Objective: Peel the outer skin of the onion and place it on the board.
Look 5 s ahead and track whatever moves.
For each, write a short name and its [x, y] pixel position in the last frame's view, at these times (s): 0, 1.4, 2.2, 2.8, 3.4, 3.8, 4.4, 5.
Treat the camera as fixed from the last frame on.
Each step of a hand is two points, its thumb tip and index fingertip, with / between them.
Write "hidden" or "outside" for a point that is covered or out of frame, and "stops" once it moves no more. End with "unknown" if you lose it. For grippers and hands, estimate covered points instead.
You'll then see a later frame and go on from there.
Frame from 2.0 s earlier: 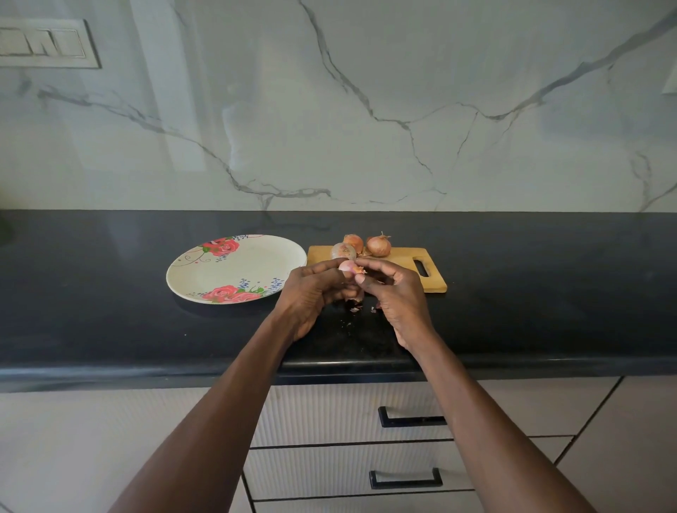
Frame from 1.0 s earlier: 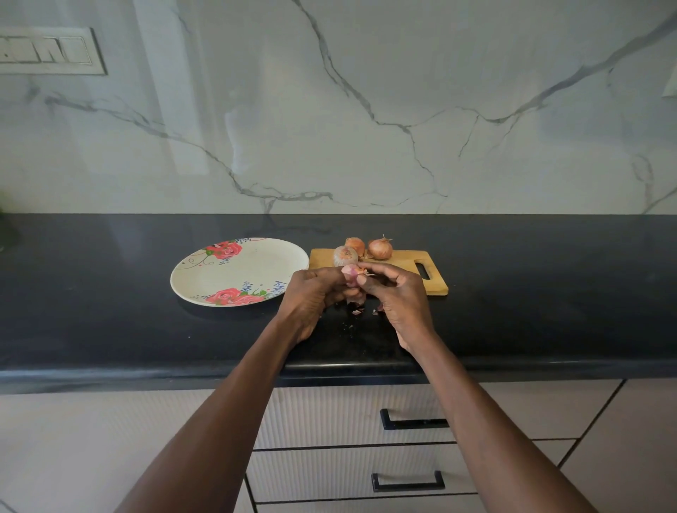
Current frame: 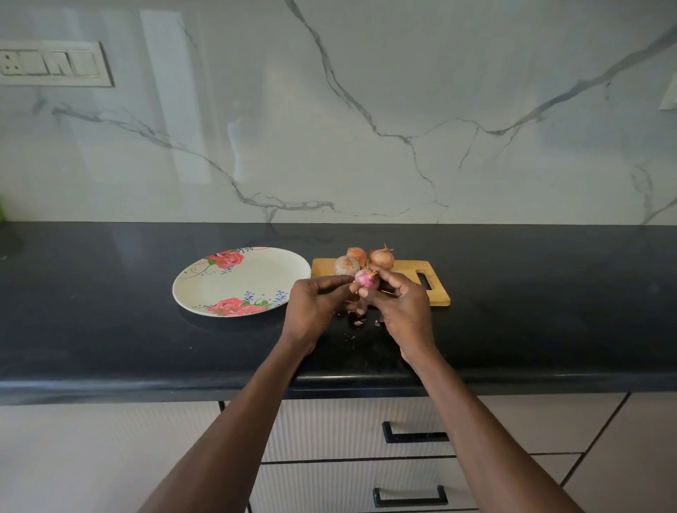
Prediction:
left hand: [354, 285]/[355, 278] [359, 287]/[358, 276] [345, 292]/[353, 281] [344, 295]/[353, 280] [352, 285]/[355, 290] [344, 280]/[350, 289] [347, 284]/[351, 277] [343, 292]/[349, 292]
right hand: [360, 289]/[369, 263] [361, 285]/[359, 262] [361, 291]/[358, 265] [363, 290]/[361, 265] [358, 289]/[363, 269] [353, 293]/[359, 275] [356, 285]/[355, 266] [366, 295]/[356, 273]

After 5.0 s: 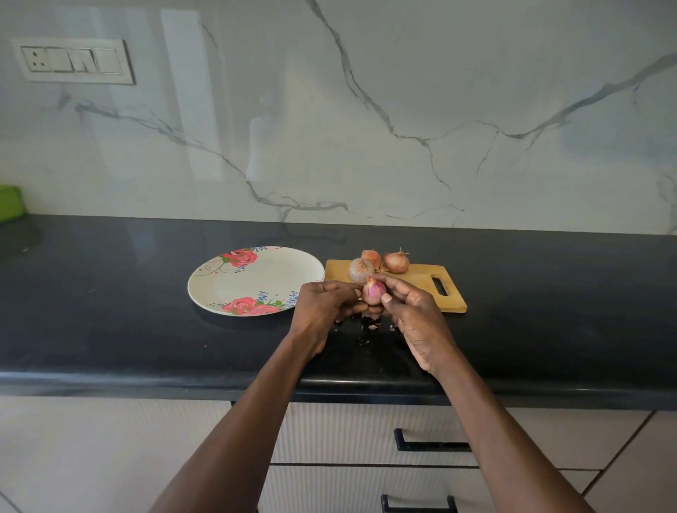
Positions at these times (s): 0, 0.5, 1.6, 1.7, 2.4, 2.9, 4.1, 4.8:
left hand: [359, 295]/[365, 296] [361, 288]/[367, 294] [364, 280]/[362, 288] [363, 280]/[361, 289] [346, 279]/[346, 291] [344, 284]/[348, 285] [368, 298]/[369, 283] [366, 290]/[370, 285]
right hand: [381, 299]/[372, 276] [381, 299]/[372, 275] [363, 295]/[369, 276] [362, 296]/[368, 275] [369, 300]/[367, 278] [374, 297]/[371, 274] [380, 287]/[375, 273] [380, 289]/[369, 280]

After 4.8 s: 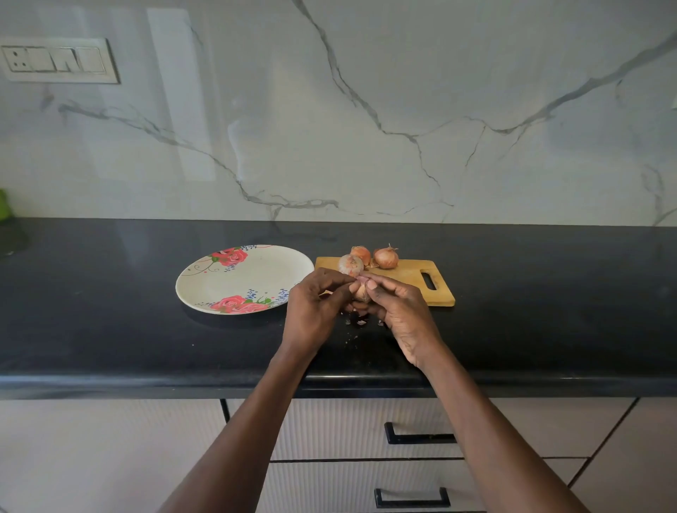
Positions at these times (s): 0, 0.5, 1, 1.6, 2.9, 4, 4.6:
right hand: [367, 284]/[357, 275] [381, 278]/[365, 278] [369, 287]/[364, 266] [368, 286]/[362, 264] [362, 287]/[361, 268] stops

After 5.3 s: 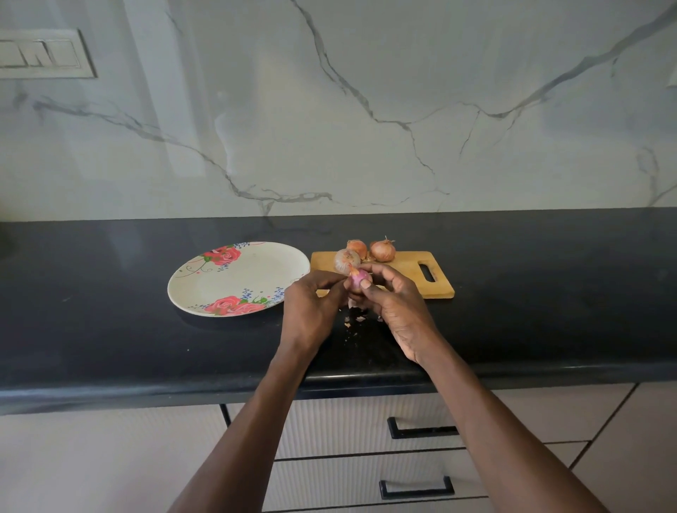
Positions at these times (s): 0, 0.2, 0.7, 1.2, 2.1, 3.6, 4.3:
left hand: [347, 280]/[351, 279] [344, 280]/[348, 281] [336, 280]/[342, 284] [338, 276]/[338, 266] [342, 278]/[347, 284] stops

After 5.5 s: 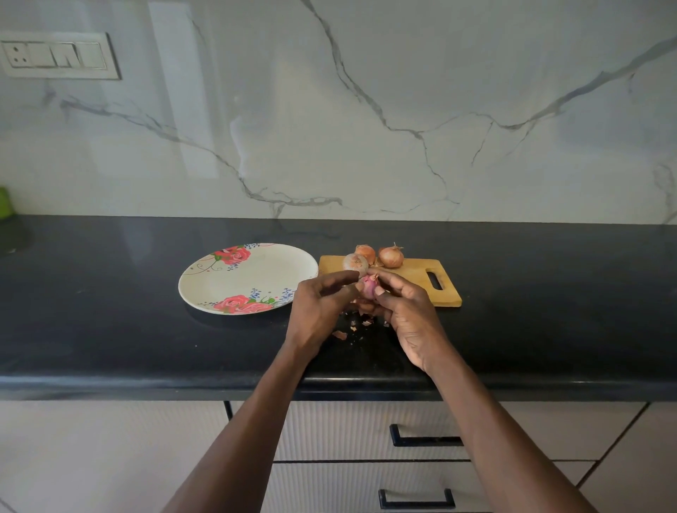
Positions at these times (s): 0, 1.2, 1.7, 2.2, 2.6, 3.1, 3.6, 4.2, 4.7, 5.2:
left hand: [359, 284]/[363, 272] [351, 289]/[358, 282] [352, 287]/[359, 281] [352, 287]/[357, 283] [337, 282]/[347, 291] [360, 292]/[362, 285] [363, 290]/[364, 290] [362, 293]/[364, 290] [361, 285]/[363, 293] [349, 292]/[356, 302]

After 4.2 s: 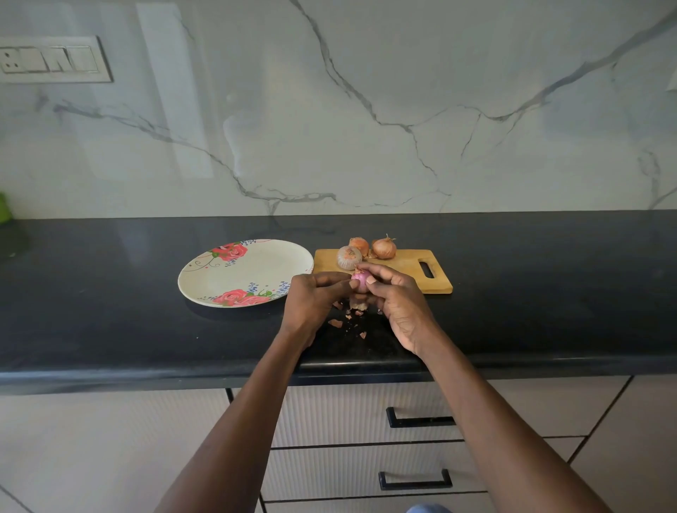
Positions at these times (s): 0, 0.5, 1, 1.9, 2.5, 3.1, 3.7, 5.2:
left hand: [355, 282]/[357, 279] [354, 274]/[356, 282] [343, 282]/[350, 291] [349, 276]/[351, 281] [336, 277]/[343, 287] [327, 278]/[332, 270] [349, 273]/[354, 267] [343, 275]/[349, 276]

